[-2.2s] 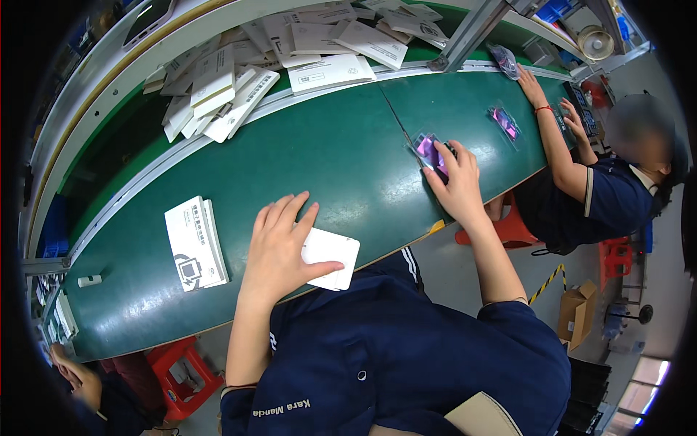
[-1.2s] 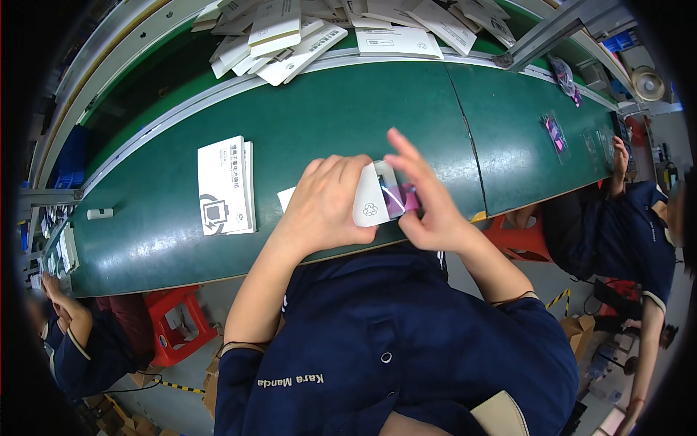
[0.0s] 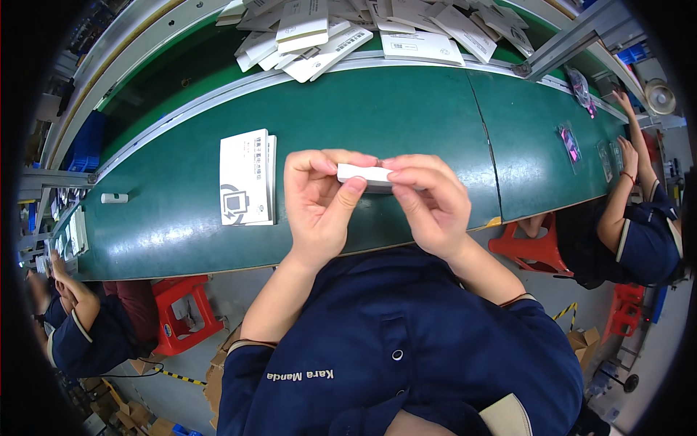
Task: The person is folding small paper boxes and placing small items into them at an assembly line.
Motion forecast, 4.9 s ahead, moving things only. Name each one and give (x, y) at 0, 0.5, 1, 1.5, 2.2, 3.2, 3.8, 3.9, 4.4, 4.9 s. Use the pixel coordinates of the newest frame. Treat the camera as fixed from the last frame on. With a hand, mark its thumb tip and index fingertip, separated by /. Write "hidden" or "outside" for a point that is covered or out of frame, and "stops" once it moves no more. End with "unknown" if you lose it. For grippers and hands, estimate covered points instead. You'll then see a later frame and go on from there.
white paper box: (366, 178) (366, 168) (257, 170) stops
white paper box: hidden hidden hidden (406, 154) (383, 193) (383, 162) (385, 158) (387, 171) (391, 160) (394, 152)
clear tray with purple item: (570, 145) (570, 145) (570, 145) (570, 145) (534, 144) hidden hidden hidden hidden hidden
left hand: (359, 178)/(332, 165) (297, 153)/(300, 123) (268, 176)/(228, 138) (390, 230)/(369, 127) (382, 188)/(377, 164) (410, 186)/(350, 158) (364, 148)/(338, 146) (364, 153)/(340, 143) (380, 151)/(355, 120) (395, 149)/(368, 145)
right hand: (390, 195)/(386, 184) (375, 200)/(395, 203) (329, 84)/(332, 70) (490, 147)/(488, 129) (532, 157)/(542, 136) (416, 156)/(385, 142) (399, 170)/(394, 151) (393, 173)/(392, 155) (435, 131)/(434, 121) (424, 132)/(430, 127)

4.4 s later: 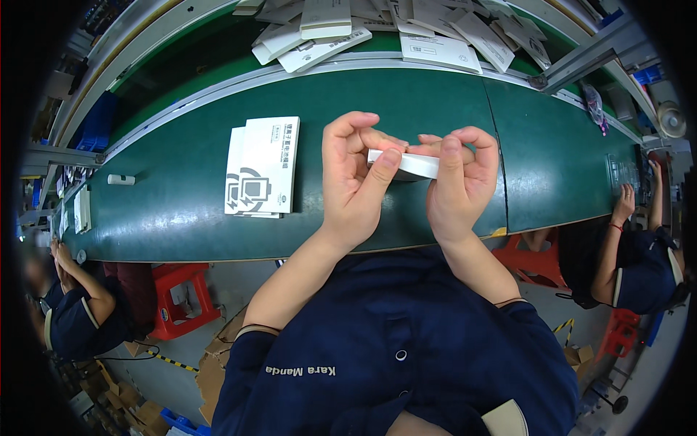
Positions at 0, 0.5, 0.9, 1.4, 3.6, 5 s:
white paper box: (405, 165) (410, 156) (408, 153) (361, 150) (181, 171) (186, 168)
stack of white paper boxes: (256, 171) (256, 171) (256, 171) (256, 171) (189, 175) (192, 173)
left hand: (395, 155)/(373, 122) (411, 154)/(384, 148) (420, 166)/(385, 151) (350, 158)/(319, 112) (195, 172)/(153, 148) (197, 157)/(164, 136)
right hand: (451, 140)/(451, 129) (441, 140)/(447, 135) (446, 140)/(445, 129) (377, 215)/(394, 217) (370, 201)/(379, 199) (369, 204)/(377, 201)

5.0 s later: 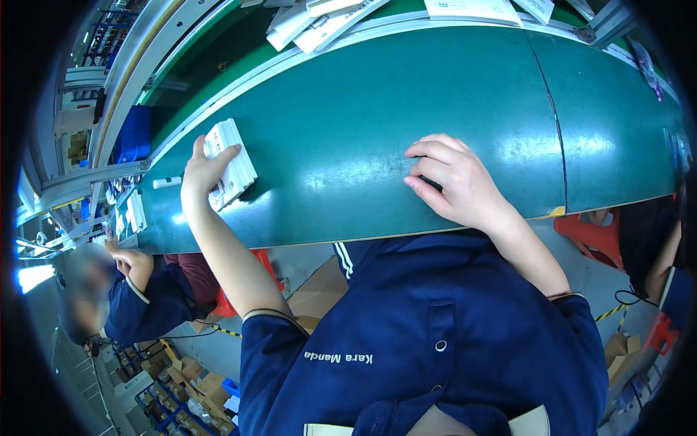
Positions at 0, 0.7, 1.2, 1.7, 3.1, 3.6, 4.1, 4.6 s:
white paper box: (223, 163) (211, 173) (213, 162) stops
stack of white paper boxes: (231, 167) (219, 169) (221, 156) stops
white paper box: hidden hidden hidden (380, 60) (402, 79) (409, 70) (421, 101) (384, 128)
left hand: (235, 149)/(201, 135) (254, 131)/(224, 127) (263, 111)/(228, 102) (380, 73)/(346, 38) (420, 109)/(379, 77) (425, 102)/(385, 66) (429, 134)/(401, 93) (386, 159)/(357, 105)
right hand: (411, 181)/(421, 177) (338, 50)/(303, 39) unknown

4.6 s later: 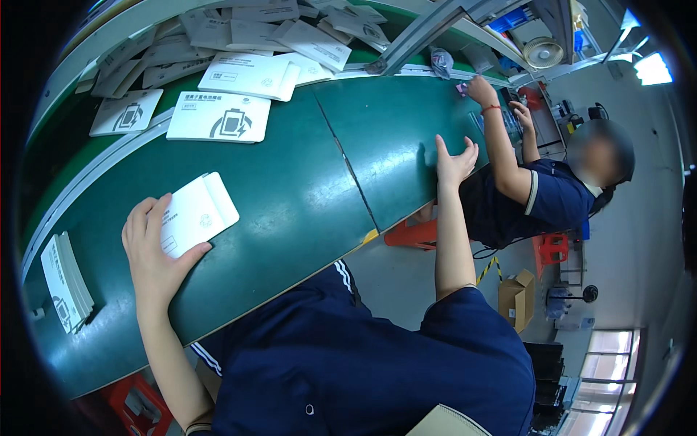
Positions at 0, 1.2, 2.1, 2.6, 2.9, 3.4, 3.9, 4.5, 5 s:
left hand: (204, 246)/(167, 198) (197, 292)/(203, 279) outside outside outside outside outside outside (324, 349)/(319, 323)
right hand: (437, 138)/(466, 139) (430, 138)/(434, 134) (433, 132)/(438, 129) (432, 135)/(438, 133) (434, 136)/(439, 133) (432, 135)/(438, 133) (431, 134)/(436, 132) (424, 134)/(429, 132) (415, 140)/(425, 135)

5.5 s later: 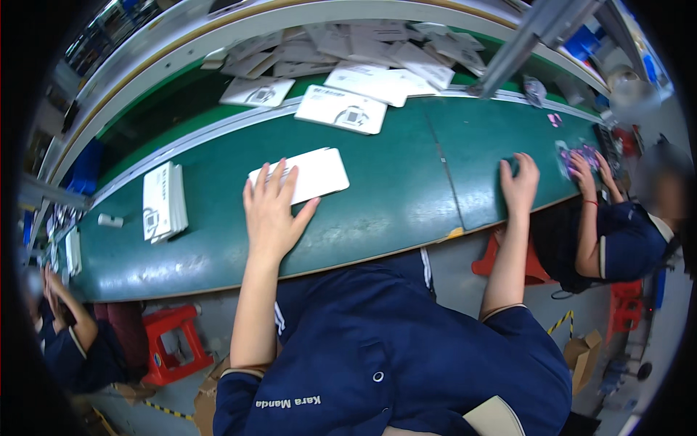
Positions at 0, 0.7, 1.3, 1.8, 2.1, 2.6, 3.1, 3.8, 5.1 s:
white paper box: (302, 178) (299, 180) (309, 192) (316, 206) (330, 182) (322, 181) (320, 193) (260, 195) (160, 199)
white paper box: (341, 110) (341, 110) (341, 110) (341, 110) (341, 110) (341, 110) (341, 110) (341, 110) (327, 203)
clear tray with purple item: hidden (470, 163) (408, 178) (377, 205) (361, 173) hidden hidden hidden hidden
clear tray with purple item: hidden (481, 167) (481, 167) (481, 167) (481, 167) (481, 167) (481, 167) (481, 167) (390, 179)
left hand: (313, 200)/(293, 168) (310, 203)/(291, 171) (317, 216)/(298, 173) (334, 230)/(326, 181) (351, 212)/(321, 152) (373, 204)/(302, 168) (313, 200)/(292, 188) (267, 202)/(236, 167) (336, 233)/(325, 179)
right hand: (505, 163)/(516, 155) (440, 188)/(451, 169) (401, 202)/(420, 168) (396, 223)/(374, 192) (378, 201)/(366, 147) (355, 182)/(333, 163) (345, 203)/(351, 193) (316, 251)/(319, 241) (389, 208)/(392, 176)

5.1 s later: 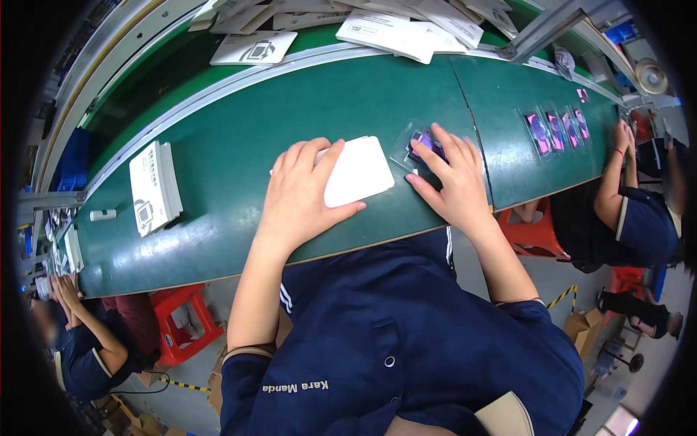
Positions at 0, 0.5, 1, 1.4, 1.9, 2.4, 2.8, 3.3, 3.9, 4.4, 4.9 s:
white paper box: (343, 172) (356, 192) (346, 154) (353, 164) (272, 157) (141, 194) stops
white paper box: (386, 35) (386, 35) (386, 35) (386, 35) (386, 35) (349, 93) (384, 190) (363, 182) (365, 200) (350, 169) (350, 179)
white paper box: (441, 39) (441, 39) (441, 39) (441, 39) (441, 39) (411, 75) (358, 99) stops
clear tray with purple item: (423, 150) (398, 188) hidden hidden hidden hidden hidden hidden hidden hidden hidden
clear tray with purple item: (538, 133) (538, 133) (538, 133) (538, 133) (538, 133) (538, 133) (535, 127) (466, 133) (404, 204) hidden hidden
left hand: (354, 207)/(341, 146) (372, 210)/(374, 152) (345, 154)/(302, 143) (337, 158)/(314, 152) (276, 172)/(223, 137) (193, 180)/(173, 168) (363, 229)/(373, 168) (371, 209)/(362, 158) (379, 221)/(384, 169) (385, 185)/(330, 163) (338, 173)/(316, 165)
right hand: (413, 178)/(418, 143) (370, 234)/(370, 148) (378, 161)/(372, 148) (394, 145)/(399, 133) (335, 216)/(320, 199) (378, 150)/(382, 103) (521, 129)/(553, 107) (464, 153)/(471, 120) (420, 220)/(410, 168) (400, 157)/(375, 141) (389, 173)/(405, 156)

